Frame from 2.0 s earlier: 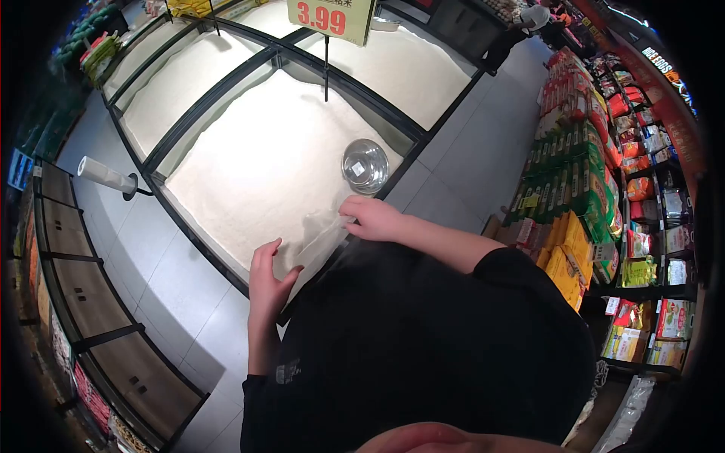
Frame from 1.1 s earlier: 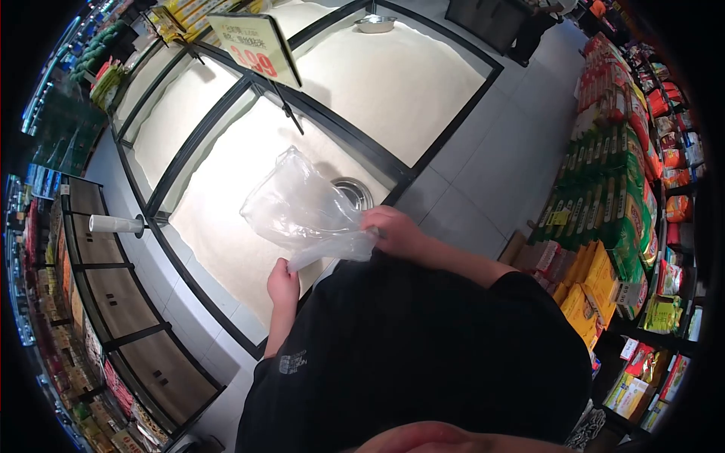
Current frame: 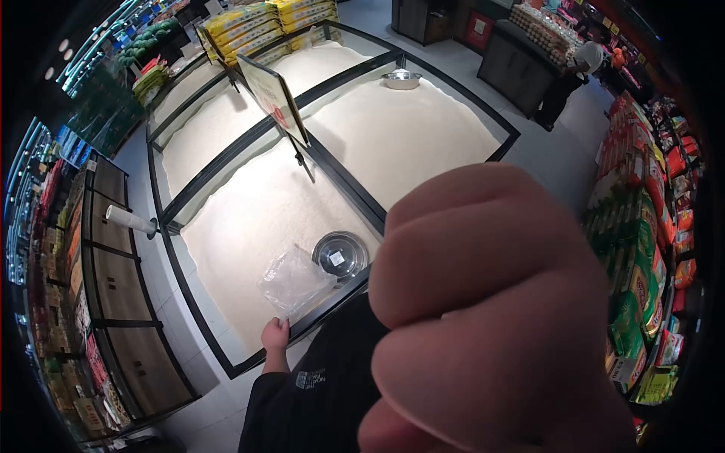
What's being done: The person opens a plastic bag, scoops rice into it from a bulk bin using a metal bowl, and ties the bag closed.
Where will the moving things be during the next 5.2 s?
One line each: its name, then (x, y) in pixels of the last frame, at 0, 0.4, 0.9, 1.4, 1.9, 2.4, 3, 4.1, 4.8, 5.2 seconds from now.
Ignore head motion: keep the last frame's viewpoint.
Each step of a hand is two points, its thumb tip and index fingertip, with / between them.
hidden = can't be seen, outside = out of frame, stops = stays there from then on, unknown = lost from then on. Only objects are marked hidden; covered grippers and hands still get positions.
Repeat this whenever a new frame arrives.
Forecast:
right hand: (390, 393)/(364, 418) (328, 262)/(327, 258) (376, 263)/(380, 260) (382, 277)/(390, 271) (372, 278)/(386, 274) stops

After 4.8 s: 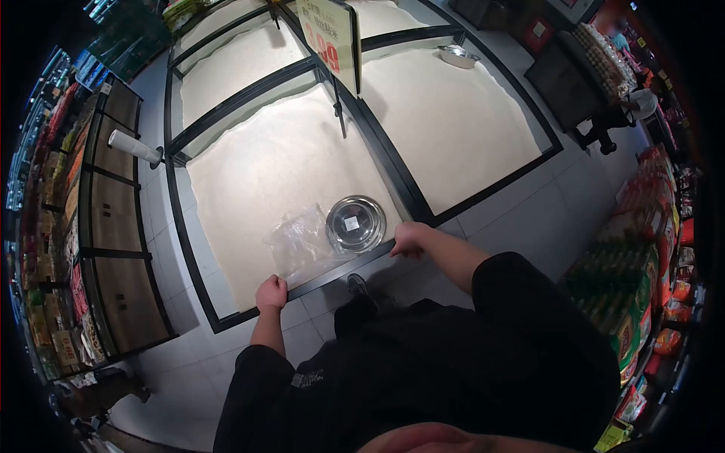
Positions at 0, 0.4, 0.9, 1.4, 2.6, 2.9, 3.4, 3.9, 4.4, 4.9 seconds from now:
clear plastic bag: (301, 243) (300, 244) (300, 242) (301, 242) (300, 242) (301, 241) (290, 234) (260, 193) (324, 181) (453, 118)
left hand: (281, 280)/(278, 284) (280, 281)/(278, 284) (280, 282)/(278, 284) (280, 282)/(278, 284) (280, 281)/(278, 284) (281, 282)/(276, 279) (257, 264)/(252, 259) (222, 248)/(230, 225) (265, 221)/(280, 189) (409, 177)/(441, 145)
right hand: (395, 256)/(409, 256) (394, 256)/(409, 256) (394, 255)/(408, 255) (392, 256)/(409, 255) (394, 257)/(410, 255) (394, 256)/(410, 255) (393, 255)/(409, 255) (394, 255)/(411, 256) (412, 235)/(408, 233) (403, 172)/(383, 157)

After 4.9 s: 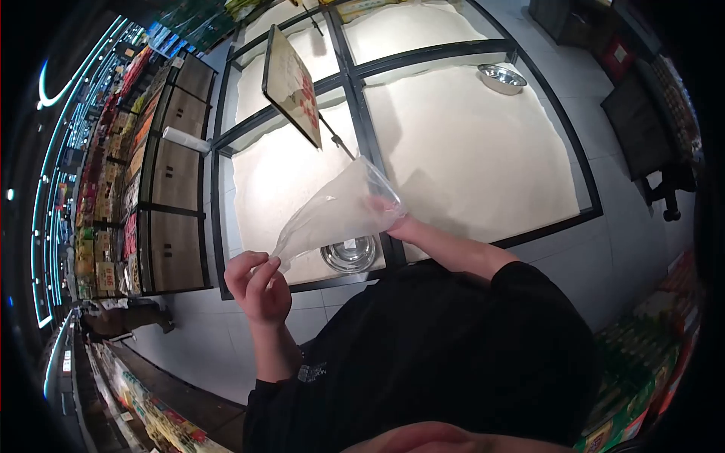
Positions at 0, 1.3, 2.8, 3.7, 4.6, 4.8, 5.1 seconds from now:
clear plastic bag: (340, 211) (478, 230) (506, 215) (509, 206) (514, 210) (501, 223) (477, 233)
shiny metal bowl: (501, 79) (501, 79) (501, 78) (521, 96) (556, 173) (553, 175) (553, 181)
left hand: (267, 267)/(274, 257) (459, 244)/(435, 240) (484, 217)/(483, 226) (486, 211)/(480, 217) (482, 205)/(475, 210) (466, 220)/(459, 225) (435, 233)/(429, 237)
right hand: (370, 220)/(363, 198) (518, 251)/(518, 245) (524, 87)/(526, 97) (545, 113)/(549, 117) (566, 191)/(568, 169) (562, 195)/(563, 169) (559, 203)/(562, 176)

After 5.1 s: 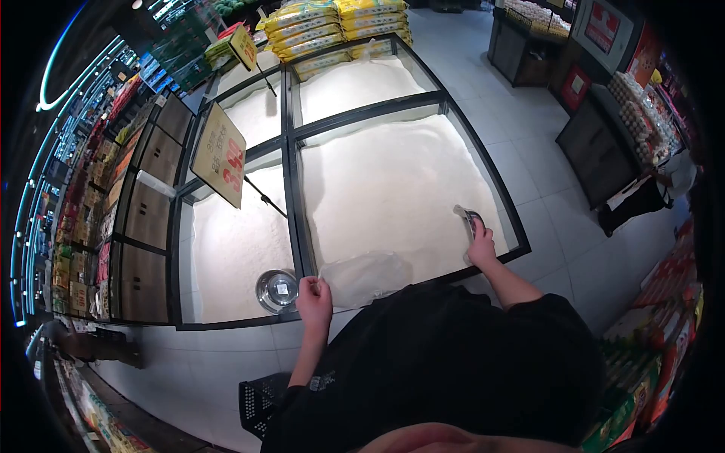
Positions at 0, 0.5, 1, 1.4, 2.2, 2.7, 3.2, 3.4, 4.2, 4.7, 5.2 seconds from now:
clear plastic bag: (362, 279) (331, 277) (318, 245) (314, 248) (348, 250) (386, 242) (407, 241) (412, 241) (413, 242) (398, 239) (433, 228)
shiny metal bowl: (470, 225) (467, 231) (466, 231) (467, 230) (484, 220) (478, 223) (484, 224) (490, 218) (470, 225) (441, 224) (448, 212)
left hand: (321, 279)/(317, 282) (282, 270)/(283, 274) (264, 237)/(264, 241) (271, 240)/(272, 245) (314, 240)/(310, 245) (360, 233)/(354, 239) (382, 241)/(375, 246) (390, 237)/(382, 242) (445, 226)/(443, 221) (446, 248)/(446, 240) (463, 242)/(457, 238)
right hand: (475, 246)/(477, 220) (466, 255)/(475, 226) (465, 255)/(473, 228) (466, 256)/(473, 228) (503, 223)/(493, 201) (489, 233)/(478, 213) (493, 233)/(491, 215) (500, 228)/(498, 210) (486, 230)/(470, 220) (449, 233)/(444, 219) (456, 226)/(456, 201)

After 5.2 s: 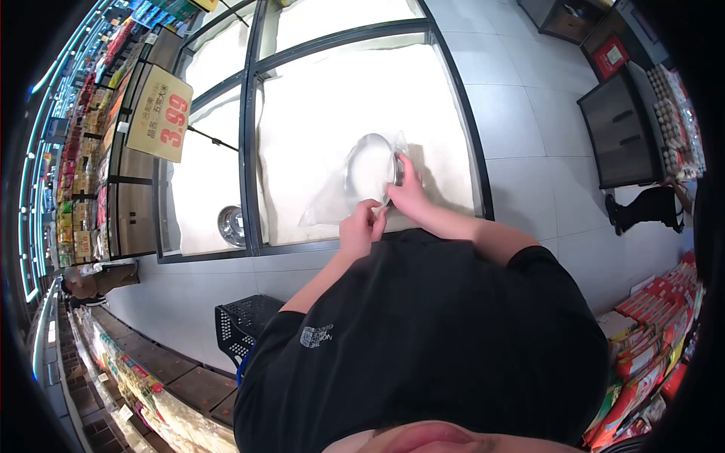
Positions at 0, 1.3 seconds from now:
clear plastic bag: (346, 190) (266, 218)
shiny metal bowl: (372, 171) (259, 195)
left hand: (383, 211)/(374, 205) (261, 227)/(256, 234)
right hand: (386, 187)/(396, 155) (297, 199)/(262, 186)

